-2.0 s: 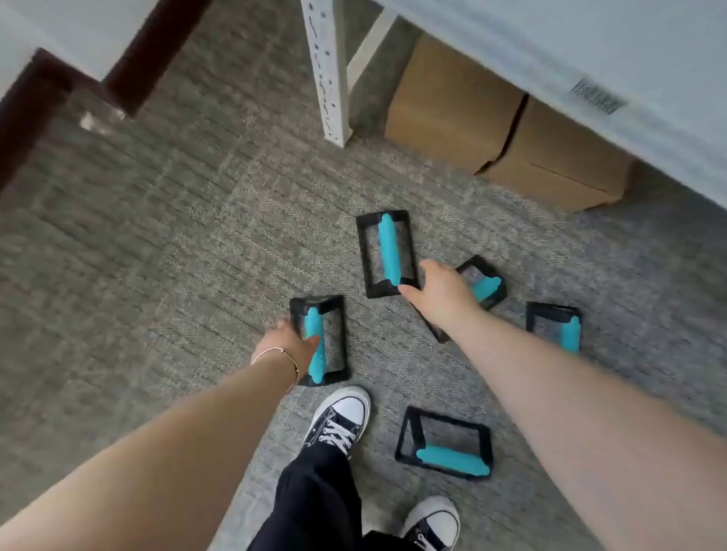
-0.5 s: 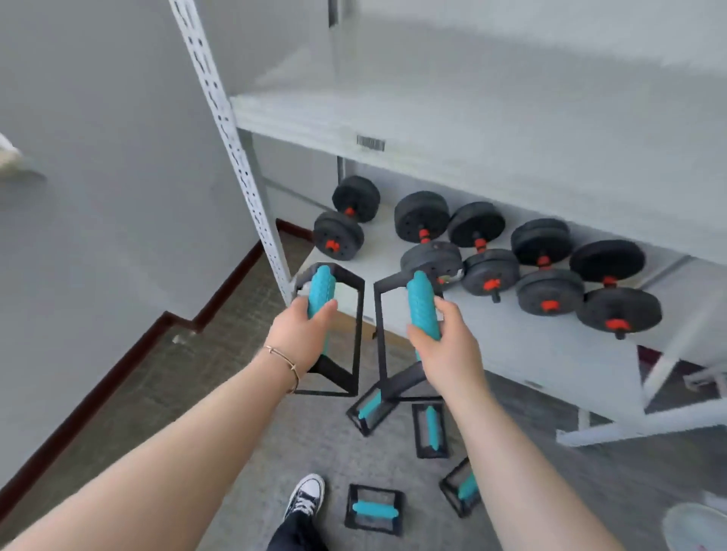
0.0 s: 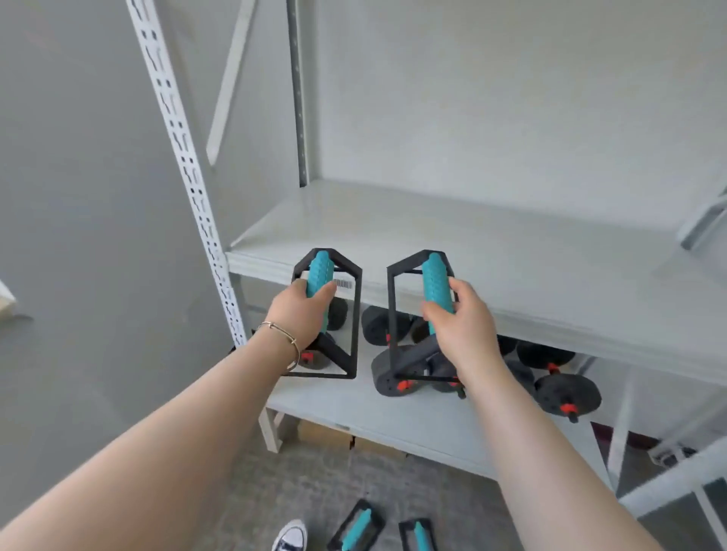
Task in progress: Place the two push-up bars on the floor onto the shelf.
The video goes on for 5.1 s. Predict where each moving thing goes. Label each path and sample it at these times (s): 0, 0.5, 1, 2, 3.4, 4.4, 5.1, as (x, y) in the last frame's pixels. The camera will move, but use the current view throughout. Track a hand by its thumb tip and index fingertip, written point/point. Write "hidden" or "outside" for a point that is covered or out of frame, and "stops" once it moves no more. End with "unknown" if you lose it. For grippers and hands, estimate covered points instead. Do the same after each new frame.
black push-up bar with teal grip: (326, 310) (305, 209) stops
black push-up bar with teal grip: (426, 312) (385, 215) (367, 222) stops
black push-up bar with teal grip: (357, 529) (357, 529) (357, 529) (357, 529) (362, 526) (399, 495) (457, 315)
black push-up bar with teal grip: (418, 537) (418, 537) (418, 537) (418, 537) (415, 542) (473, 526) (569, 350)
left hand: (331, 280)/(320, 299) (313, 186)/(307, 198) (312, 194)/(309, 204) (404, 339)/(393, 306) (367, 532)/(356, 517) (406, 487)/(391, 480) (465, 286)/(441, 290)
right hand: (427, 302)/(441, 277) (381, 199)/(392, 192) (363, 207)/(368, 207) (439, 355)/(466, 330) outside/(429, 536) (467, 513)/(477, 524) (576, 315)/(592, 301)

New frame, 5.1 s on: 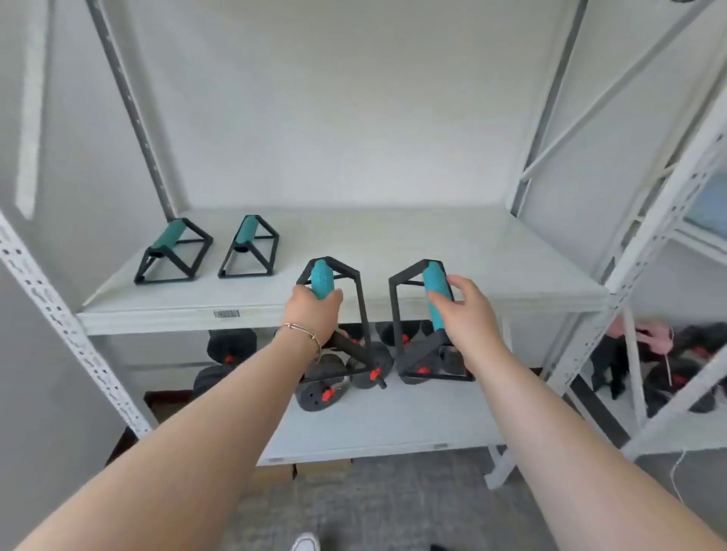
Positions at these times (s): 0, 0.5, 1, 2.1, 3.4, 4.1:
black push-up bar with teal grip: (334, 315) (321, 233) (325, 233) stops
black push-up bar with teal grip: (431, 318) (382, 240) (380, 235) (383, 241) stops
left hand: (338, 286)/(320, 295) (331, 219)/(319, 226) (335, 222)/(324, 228) (403, 329)/(398, 301) outside outside
right hand: (429, 288)/(441, 273) (382, 222)/(392, 215) (379, 217)/(389, 214) (441, 335)/(459, 313) outside outside

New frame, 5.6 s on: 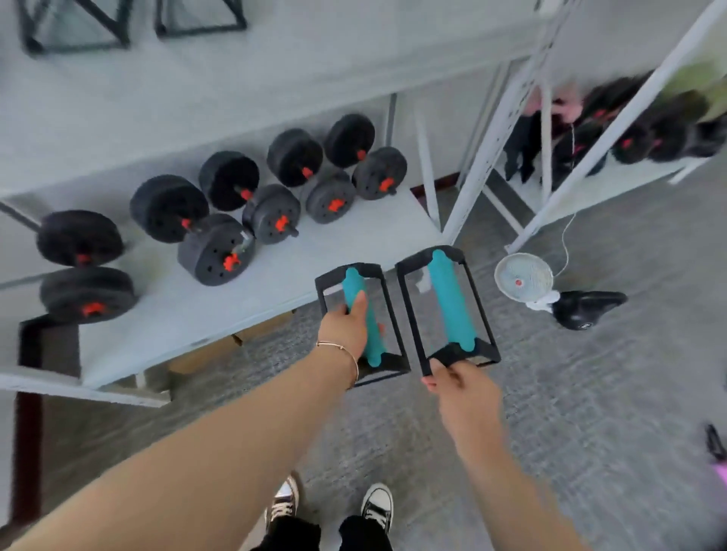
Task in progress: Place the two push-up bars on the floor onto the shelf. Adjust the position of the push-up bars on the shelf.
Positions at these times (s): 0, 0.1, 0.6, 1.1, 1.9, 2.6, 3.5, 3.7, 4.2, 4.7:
black push-up bar with teal grip: (362, 323) (367, 291) (370, 41) outside outside outside stops
black push-up bar with teal grip: (448, 308) (463, 278) (518, 15) outside outside outside outside stops
left hand: (365, 289)/(369, 311) (368, 239)/(372, 273) outside outside outside outside outside outside outside outside
right hand: (433, 364)/(428, 379) (455, 340)/(447, 356) (516, 59)/(513, 93) outside outside outside outside outside outside outside

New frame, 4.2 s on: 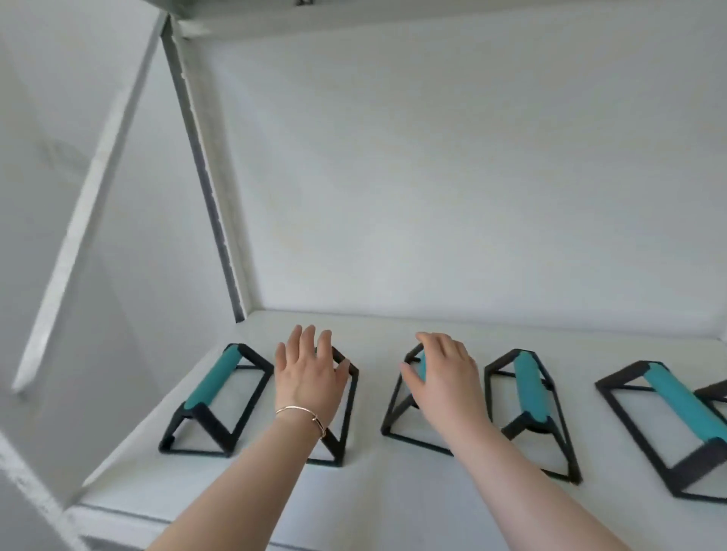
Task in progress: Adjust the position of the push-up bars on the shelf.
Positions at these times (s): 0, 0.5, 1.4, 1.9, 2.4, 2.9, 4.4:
black push-up bar with teal grip: (216, 396) (215, 397) (269, 320) (275, 320) stops
black push-up bar with teal grip: (327, 407) (313, 404) (356, 328) (362, 327) (364, 324) stops
left hand: (350, 357)/(328, 330) (250, 365)/(231, 354) (285, 317)/(298, 301) (296, 309)/(298, 304) (299, 306)/(301, 301) (299, 305)/(302, 301) (345, 307)/(332, 285)
right hand: (407, 370)/(424, 344) (284, 370)/(327, 362) (349, 321)/(342, 310) (344, 311)/(347, 312) (347, 306)/(352, 303) (347, 306)/(352, 303) (393, 305)/(415, 283)

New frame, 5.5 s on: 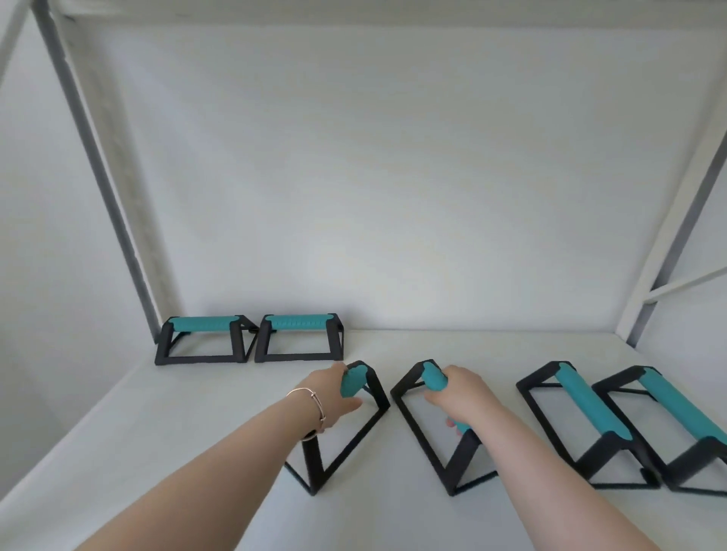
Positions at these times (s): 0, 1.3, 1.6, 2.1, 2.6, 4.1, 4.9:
black push-up bar with teal grip: (337, 418) (188, 393) (193, 387) (196, 383) stops
black push-up bar with teal grip: (448, 423) (307, 393) (307, 385) (306, 380) (304, 380) (295, 380) (291, 380)
left hand: (362, 396)/(348, 375) (200, 373)/(203, 362) (204, 366)/(206, 357) stops
right hand: (432, 394)/(440, 387) (252, 368)/(269, 366) (255, 360)/(272, 358) stops

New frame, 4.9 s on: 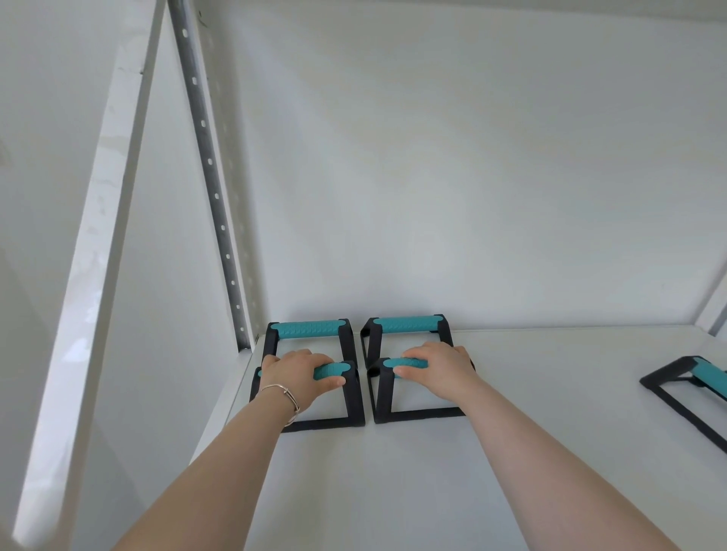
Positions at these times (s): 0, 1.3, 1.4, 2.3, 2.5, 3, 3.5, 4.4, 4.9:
black push-up bar with teal grip: (694, 394) (694, 394) (694, 394) (651, 413) (606, 415) (423, 462) (297, 481) (303, 469) (304, 468)
black push-up bar with teal grip: hidden outside outside outside outside (669, 449) (475, 490) (452, 476) (453, 477)
left hand: (343, 372)/(329, 362) (671, 364)/(622, 331) (698, 366)/(644, 337) (724, 399)/(668, 367) (662, 399)/(635, 362) (487, 444)/(459, 428) (336, 470)/(330, 447) (348, 455)/(330, 431) (348, 451)/(330, 429)
right hand: (397, 362)/(402, 363) outside outside outside outside (584, 415)/(588, 407) (428, 463)/(426, 435) (414, 433)/(428, 432) (412, 434)/(425, 434)

